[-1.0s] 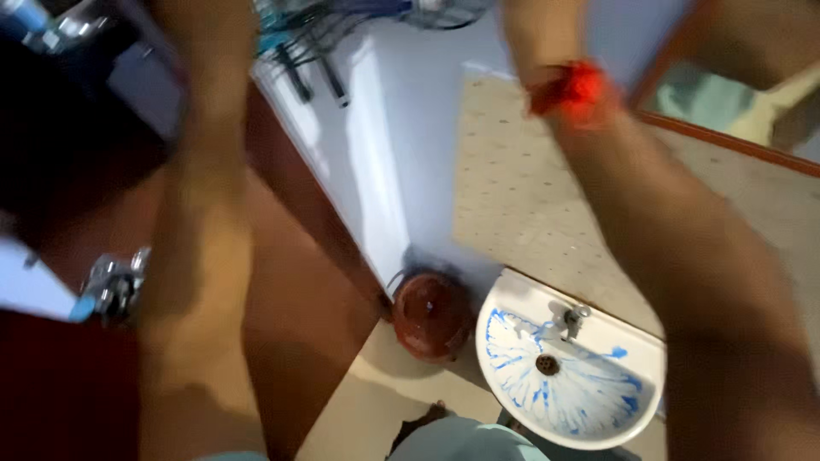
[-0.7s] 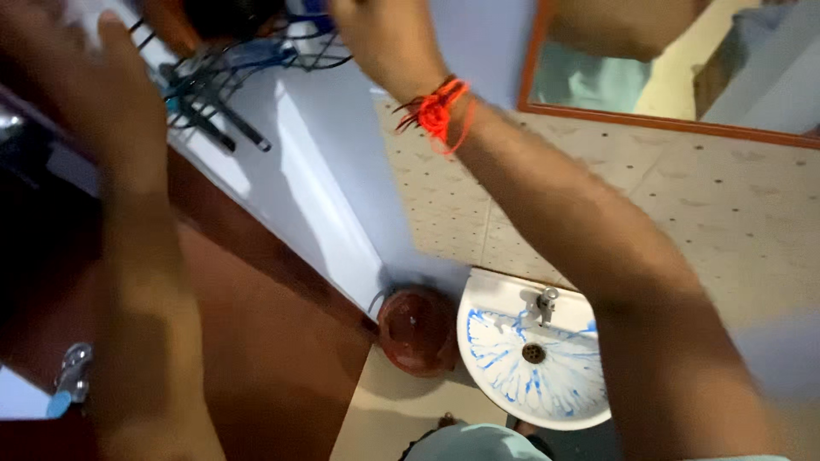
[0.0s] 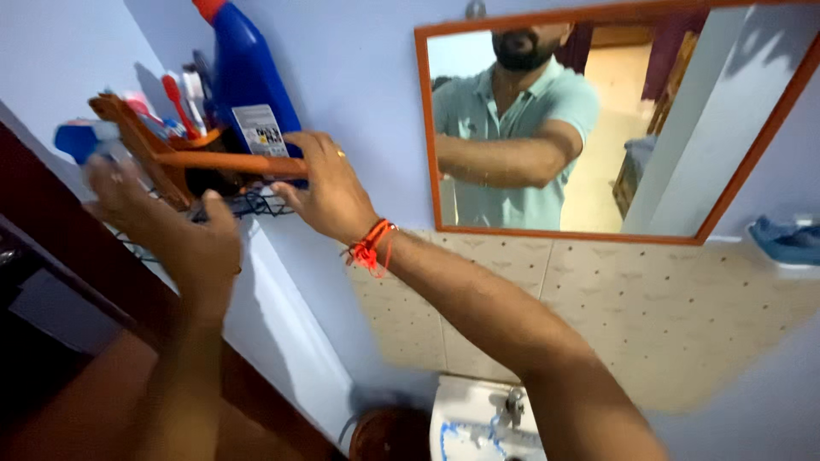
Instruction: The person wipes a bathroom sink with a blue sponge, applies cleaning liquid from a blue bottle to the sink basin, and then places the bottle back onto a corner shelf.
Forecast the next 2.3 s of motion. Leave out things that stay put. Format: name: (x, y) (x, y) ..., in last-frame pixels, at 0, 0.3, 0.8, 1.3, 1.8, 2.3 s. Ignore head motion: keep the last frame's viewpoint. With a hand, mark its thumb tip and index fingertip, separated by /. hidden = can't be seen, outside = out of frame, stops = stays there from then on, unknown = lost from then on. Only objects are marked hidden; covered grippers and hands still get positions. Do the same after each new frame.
small blue tube: (87, 140) (147, 244) outside outside stops
orange long-handled brush: (192, 161) (169, 177) (163, 184) hidden hidden hidden
left hand: (208, 202)/(128, 171) (323, 204)/(290, 164) (287, 416)/(281, 403) outside outside outside
right hand: (277, 190)/(288, 136) (320, 189)/(330, 139) (332, 366)/(326, 359) (311, 418)/(317, 406) outside outside

